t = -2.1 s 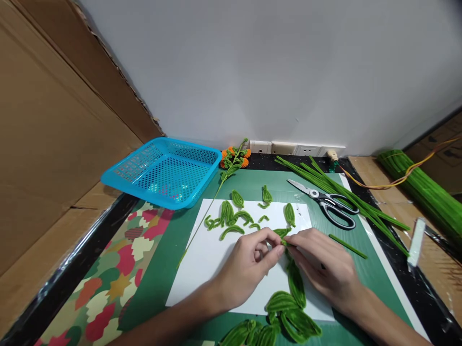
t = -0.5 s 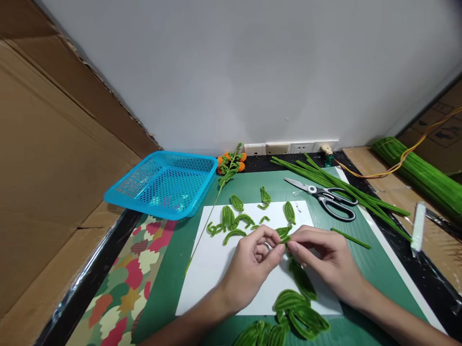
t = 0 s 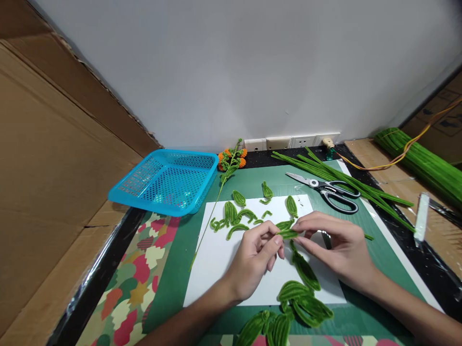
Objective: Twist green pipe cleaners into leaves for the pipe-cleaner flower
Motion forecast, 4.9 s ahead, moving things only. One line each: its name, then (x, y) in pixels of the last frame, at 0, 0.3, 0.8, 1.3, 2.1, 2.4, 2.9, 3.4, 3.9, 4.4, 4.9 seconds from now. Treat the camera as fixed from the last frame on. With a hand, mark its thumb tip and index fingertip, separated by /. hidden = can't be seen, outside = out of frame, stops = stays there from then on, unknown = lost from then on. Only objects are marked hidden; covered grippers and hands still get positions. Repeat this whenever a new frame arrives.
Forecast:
small green pipe-cleaner leaf: (288, 235) (290, 238) (291, 239) (286, 233) (287, 240) (288, 242) (289, 242) (285, 237) (285, 236) (286, 239) (290, 246)
left hand: (283, 234)/(281, 246) (286, 234)/(285, 249) (290, 238)/(287, 246) (286, 233)/(281, 243) (288, 243)/(282, 246) (288, 245)/(282, 248) (290, 247)/(283, 250) (290, 242)/(284, 241) (289, 238)/(284, 240) (291, 242)/(284, 245) (280, 255)/(290, 260)
right hand: (298, 237)/(293, 232) (302, 241)/(295, 241) (299, 242)/(296, 244) (295, 241)/(287, 241) (299, 246)/(289, 245) (300, 245)/(291, 242) (299, 242)/(293, 243) (303, 240)/(294, 240) (304, 243)/(293, 240) (306, 244)/(294, 243) (291, 243)/(293, 249)

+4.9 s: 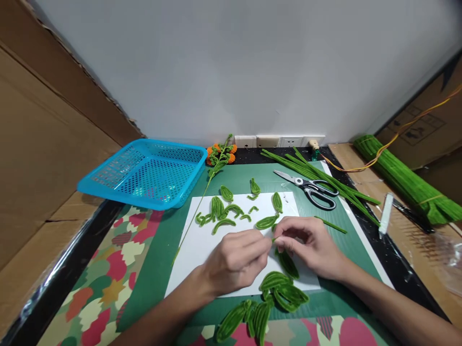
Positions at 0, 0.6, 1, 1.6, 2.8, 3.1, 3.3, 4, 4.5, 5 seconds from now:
small green pipe-cleaner leaf: (273, 240) (273, 232) (270, 231) (280, 228) (275, 231) (278, 231) (281, 235) (277, 226) stops
left hand: (264, 249)/(273, 254) (275, 230)/(269, 248) (267, 237)/(272, 242) (274, 233)/(275, 240) (274, 229)/(270, 246) (280, 232)/(274, 243) (277, 240)/(276, 248) (272, 220)/(271, 231) (277, 228)/(270, 242) (278, 231)/(270, 242)
right hand: (275, 238)/(276, 244) (289, 241)/(274, 237) (284, 235)/(273, 236) (295, 243)/(279, 237) (293, 236)/(280, 234) (289, 233)/(279, 236) (289, 236)/(283, 242) (293, 228)/(285, 230) (289, 234)/(281, 233) (288, 230)/(282, 232)

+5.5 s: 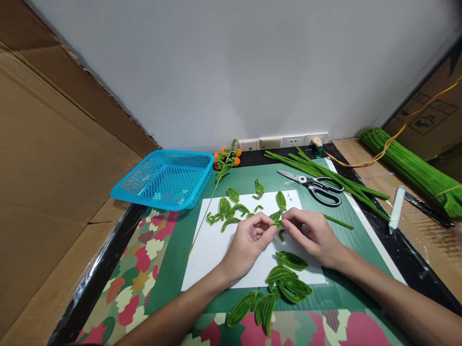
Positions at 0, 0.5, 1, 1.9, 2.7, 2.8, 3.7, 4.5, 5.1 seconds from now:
left hand: (279, 227)/(274, 232) (282, 233)/(275, 238) (283, 233)/(274, 242) (281, 233)/(270, 243) (277, 226)/(276, 236) (278, 227)/(276, 235) (281, 235)/(275, 238) (276, 231)/(272, 245) (274, 235)/(271, 257)
right hand: (283, 222)/(284, 231) (281, 227)/(284, 232) (280, 229)/(284, 235) (280, 228)/(281, 233) (284, 227)/(278, 227) (284, 226)/(280, 228) (286, 228)/(276, 226) (280, 232)/(280, 236) (279, 234)/(280, 240)

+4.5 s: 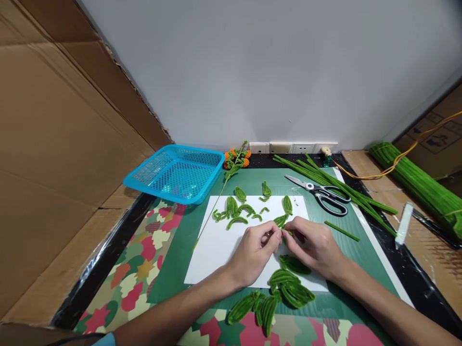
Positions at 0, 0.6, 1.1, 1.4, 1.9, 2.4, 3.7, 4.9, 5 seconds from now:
left hand: (283, 232)/(278, 246) (280, 236)/(276, 258) (280, 228)/(277, 240) (281, 231)/(278, 236) (282, 230)/(279, 237) (282, 228)/(279, 234) (280, 230)/(277, 239) (278, 225)/(283, 228) (280, 227)/(284, 230)
right hand: (287, 234)/(286, 238) (285, 235)/(286, 242) (289, 232)/(284, 231) (291, 235)/(281, 232) (290, 232)/(281, 229) (290, 232)/(282, 229) (287, 236)/(284, 240) (291, 232)/(288, 235) (289, 233)/(287, 237)

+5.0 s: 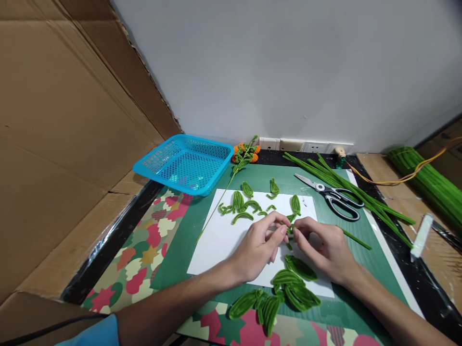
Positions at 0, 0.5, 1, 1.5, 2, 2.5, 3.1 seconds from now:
small green pipe-cleaner leaf: (290, 230) (290, 230) (286, 228) (293, 231) (289, 236) (291, 247) (293, 241)
left hand: (288, 226)/(291, 228) (288, 224)/(289, 230) (286, 218)/(284, 225) (294, 231)/(288, 231) (292, 230)/(286, 237) (291, 239)/(288, 248) (296, 240)/(287, 233)
right hand: (297, 233)/(294, 237) (293, 226)/(294, 237) (291, 232)/(288, 238) (296, 231)/(293, 236) (291, 234)/(291, 243) (295, 246)/(296, 258) (295, 243)/(295, 254)

